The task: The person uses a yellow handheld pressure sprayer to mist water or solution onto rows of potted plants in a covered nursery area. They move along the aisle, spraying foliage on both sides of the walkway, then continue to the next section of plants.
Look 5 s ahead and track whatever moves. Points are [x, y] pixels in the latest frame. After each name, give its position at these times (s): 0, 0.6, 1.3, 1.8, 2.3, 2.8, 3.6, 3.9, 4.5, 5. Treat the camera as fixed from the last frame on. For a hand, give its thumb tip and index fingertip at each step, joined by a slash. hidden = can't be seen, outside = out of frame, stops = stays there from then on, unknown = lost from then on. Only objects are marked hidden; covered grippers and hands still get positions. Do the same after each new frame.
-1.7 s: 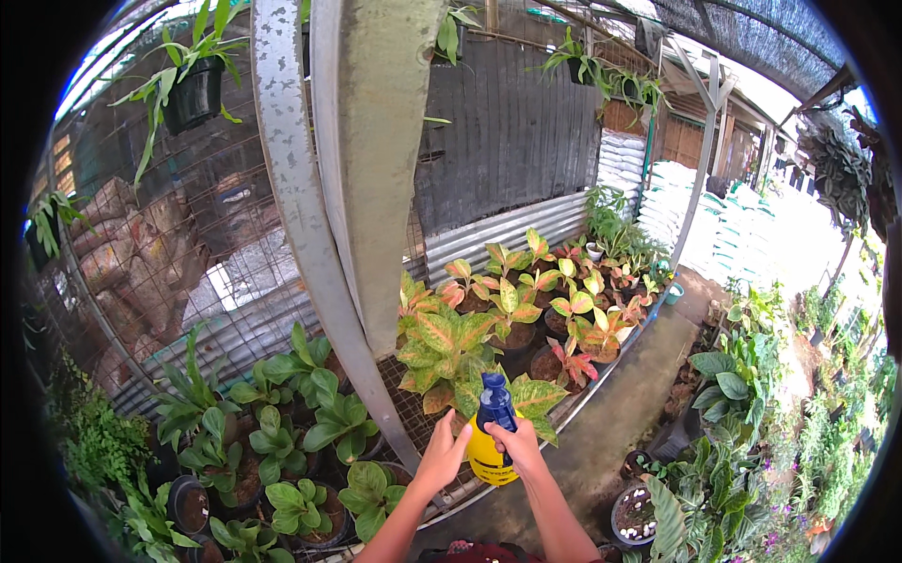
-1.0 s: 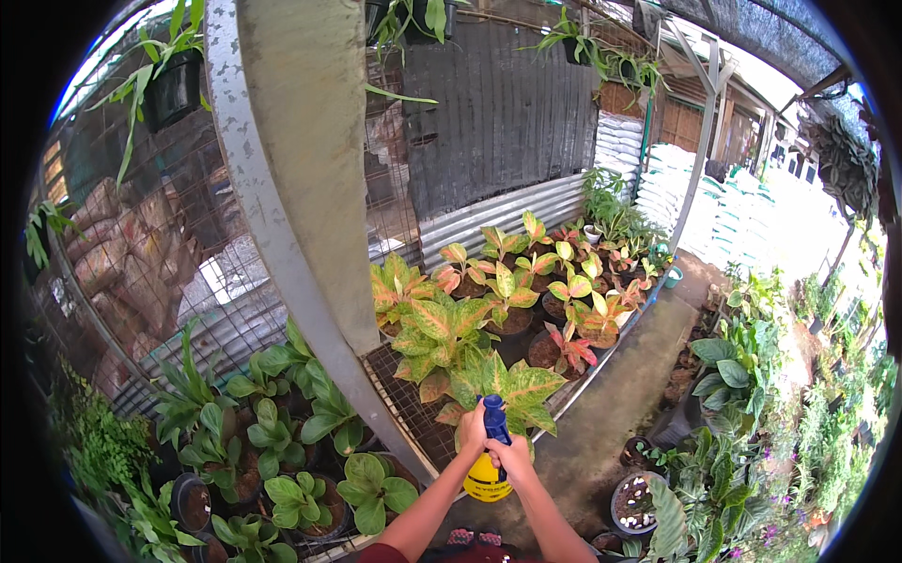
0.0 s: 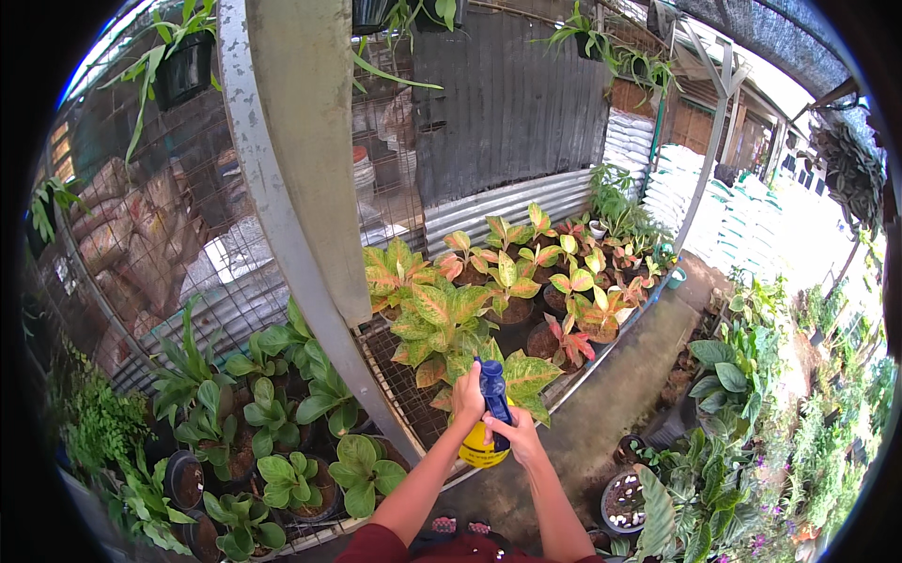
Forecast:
yellow pressure sprayer with blue top: [488, 425] [493, 477] [431, 509] [424, 525] [446, 521] [462, 516] [462, 525] [478, 495] [452, 527] [462, 500]
left hand: [478, 363]/[489, 387] [495, 409]/[510, 426] [459, 443]/[474, 463] [459, 464]/[470, 483] [473, 460]/[485, 478] [481, 454]/[491, 478] [480, 464]/[490, 483] [493, 440]/[496, 462] [471, 467]/[478, 487] [484, 451]/[482, 471]
right hand: [491, 419]/[491, 420] [493, 450]/[498, 463] [421, 499]/[421, 510] [416, 521]/[416, 531] [440, 512]/[442, 521] [455, 510]/[455, 519] [467, 514]/[466, 523] [475, 501]/[476, 514] [460, 513]/[460, 525] [467, 501]/[467, 512]

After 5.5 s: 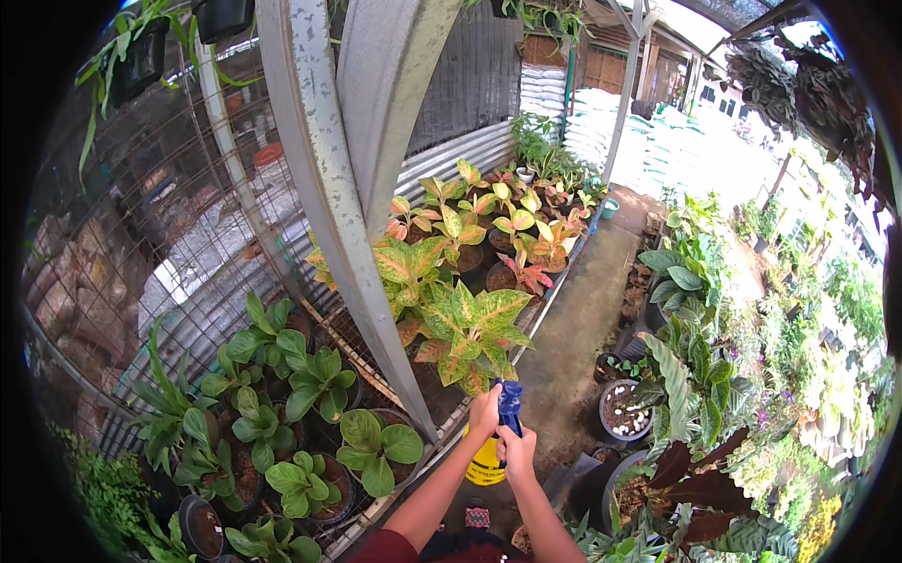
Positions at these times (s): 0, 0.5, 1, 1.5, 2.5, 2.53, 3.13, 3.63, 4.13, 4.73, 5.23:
yellow pressure sprayer with blue top: [495, 439] [504, 407] [497, 474] [374, 497] [233, 470] [239, 469] [207, 383] [241, 392] [239, 396] [208, 399] [220, 420]
left hand: [500, 383]/[506, 403] [503, 354]/[508, 377] [494, 426]/[503, 442] [357, 451]/[374, 461] [213, 420]/[229, 421] [220, 421]/[234, 423] [168, 295]/[180, 308] [203, 327]/[212, 346] [223, 356]/[231, 372] [166, 330]/[176, 353] [194, 360]/[201, 381]
right hand: [502, 427]/[505, 436] [508, 403]/[512, 411] [495, 465]/[498, 471] [363, 496]/[368, 503] [210, 451]/[221, 467] [215, 451]/[225, 466] [224, 392]/[233, 402] [259, 405]/[264, 409] [244, 401]/[249, 406] [230, 414]/[236, 418] [235, 429]/[239, 431]

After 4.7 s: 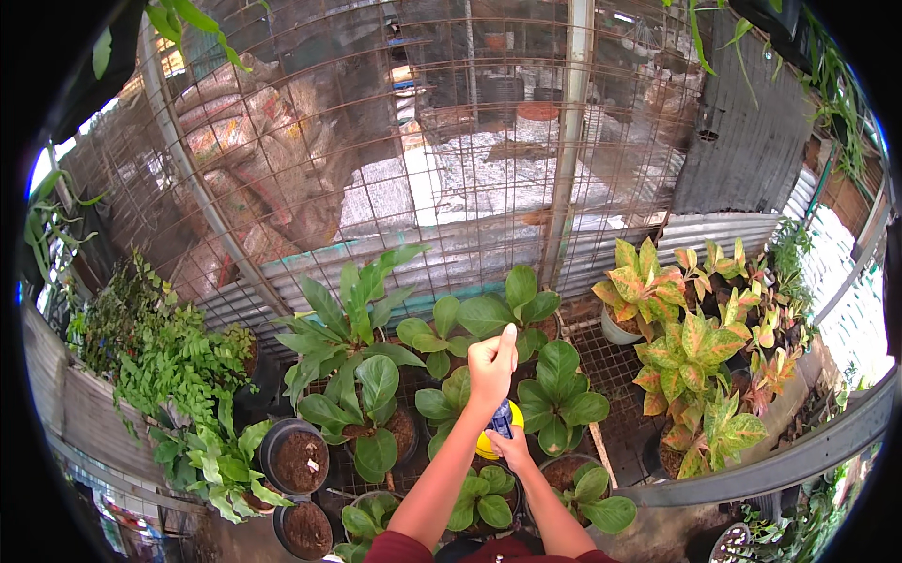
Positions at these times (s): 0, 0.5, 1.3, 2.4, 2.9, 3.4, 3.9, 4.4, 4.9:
yellow pressure sprayer with blue top: [499, 426] [489, 449] [478, 444] [538, 472] [556, 456] [525, 474] [503, 453] [455, 537] outside
left hand: [509, 325]/[509, 367] [508, 371]/[500, 400] [477, 399]/[477, 423] [558, 409]/[550, 433] [568, 417]/[563, 434] [529, 448]/[517, 424] [482, 453]/[481, 439] [463, 500]/[476, 503] [435, 545]/[447, 550]
right hand: [488, 431]/[495, 439] [486, 452]/[490, 457] [465, 456]/[471, 459] [529, 473]/[535, 479] [543, 466]/[547, 470] [517, 466]/[521, 470] [499, 465]/[499, 467] [444, 537]/[449, 544] outside

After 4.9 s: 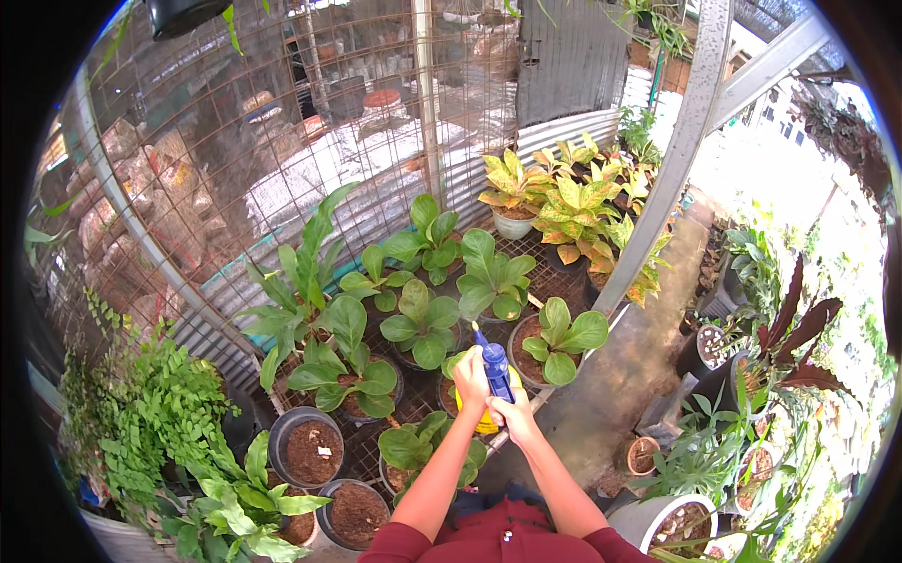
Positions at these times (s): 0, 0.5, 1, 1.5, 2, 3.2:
yellow pressure sprayer with blue top: [493, 388] [504, 421] [522, 397] [515, 432] [515, 392] [510, 396]
left hand: [476, 349]/[486, 358] [484, 378]/[493, 392] [508, 356]/[514, 368] [491, 383]/[497, 397] [499, 354]/[506, 363] [493, 353]/[499, 367]
right hand: [488, 398]/[493, 403] [499, 420]/[502, 427] [518, 404]/[522, 412] [509, 421]/[514, 427] [507, 404]/[512, 413] [505, 400]/[508, 408]

